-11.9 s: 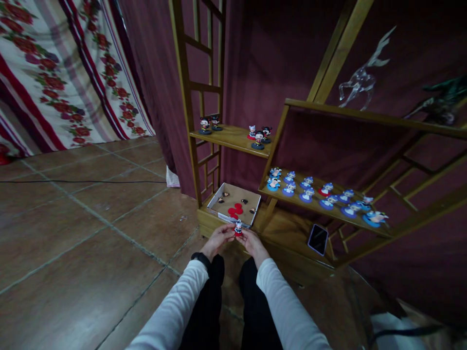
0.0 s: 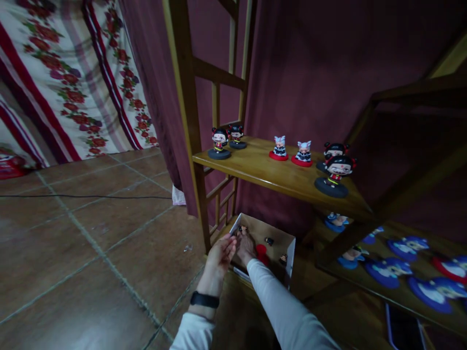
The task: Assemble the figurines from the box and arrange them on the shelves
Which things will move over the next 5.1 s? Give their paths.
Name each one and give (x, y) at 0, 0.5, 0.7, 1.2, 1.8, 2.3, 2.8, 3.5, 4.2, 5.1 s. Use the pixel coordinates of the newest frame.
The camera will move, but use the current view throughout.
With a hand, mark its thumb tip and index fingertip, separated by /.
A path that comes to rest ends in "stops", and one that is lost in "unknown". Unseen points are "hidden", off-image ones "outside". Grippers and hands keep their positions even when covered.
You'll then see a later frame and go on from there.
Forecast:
small black-haired figurine: hidden (268, 254) (277, 266) (279, 261) (279, 255) (273, 257) (272, 257) (271, 260) (270, 258) (267, 255)
red round base: (253, 259) (253, 259) (253, 259) (257, 256) (258, 251) (261, 253) (263, 256) (263, 258) (262, 257) (264, 263)
left hand: (231, 240)/(229, 235) (242, 241)/(242, 237) (245, 242)/(246, 235) (256, 259)/(255, 252) (258, 252)/(257, 246) (261, 254)/(258, 253) (262, 253)/(260, 256) (261, 257)/(259, 257) (261, 258)/(258, 255) (263, 258)/(261, 252)
right hand: (236, 239)/(236, 233) (265, 257)/(263, 249) (272, 267)/(273, 258) (272, 259)/(271, 254) (272, 255)/(272, 247) (268, 256)/(267, 247) (268, 256)/(267, 248) (268, 259)/(265, 249) (266, 258)/(266, 247) (266, 258)/(265, 251)

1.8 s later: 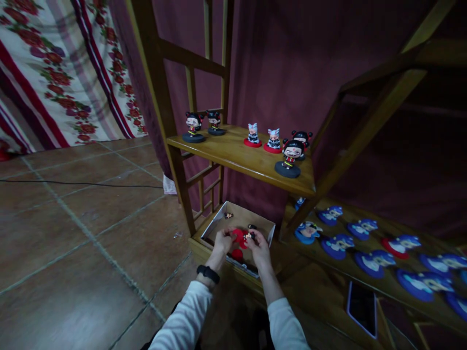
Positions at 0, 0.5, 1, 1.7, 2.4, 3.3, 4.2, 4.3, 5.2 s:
small black-haired figurine: (250, 235) (245, 238) (244, 239) (243, 241) (242, 239) (240, 236) (239, 238) (239, 238) (242, 235)
red round base: (236, 234) (238, 236) (240, 237) (240, 240) (239, 239) (240, 244) (243, 231) (243, 231) (239, 242)

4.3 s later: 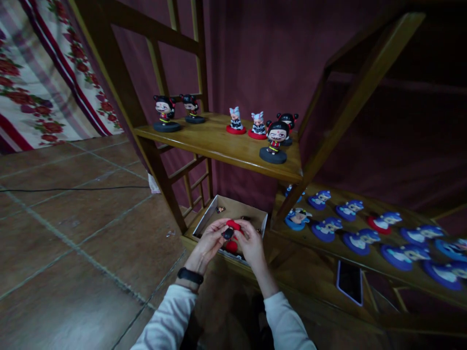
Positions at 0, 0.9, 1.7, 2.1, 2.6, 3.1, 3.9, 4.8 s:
small black-haired figurine: (228, 232) (233, 228) (232, 229) (221, 241) (219, 288) (227, 293) (232, 293) (236, 294)
red round base: (234, 225) (232, 236) (230, 238) (224, 250) (222, 299) (230, 305) (236, 306) (241, 306)
left hand: (230, 228)/(229, 221) (233, 231)/(231, 231) (230, 234)/(226, 233) (221, 248)/(220, 243) (218, 299)/(215, 292) (227, 306)/(223, 290) (231, 306)/(229, 298) (236, 317)/(235, 320)
right hand: (236, 233)/(235, 224) (237, 233)/(237, 228) (232, 235)/(233, 232) (239, 251)/(238, 245) (243, 310)/(239, 293) (232, 321)/(232, 293) (226, 314)/(227, 294) (233, 310)/(232, 289)

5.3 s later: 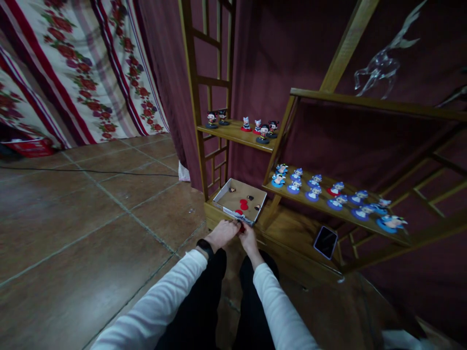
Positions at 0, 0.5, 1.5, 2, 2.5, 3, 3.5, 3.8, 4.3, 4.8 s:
left hand: (240, 231)/(240, 230) (227, 226)/(225, 226) (236, 226)/(236, 225) (237, 225)/(238, 223) (238, 226)/(238, 227) (239, 226)/(237, 226) (239, 223)/(239, 222) (240, 225)/(240, 219) (239, 222)/(239, 218) (238, 222)/(239, 221)

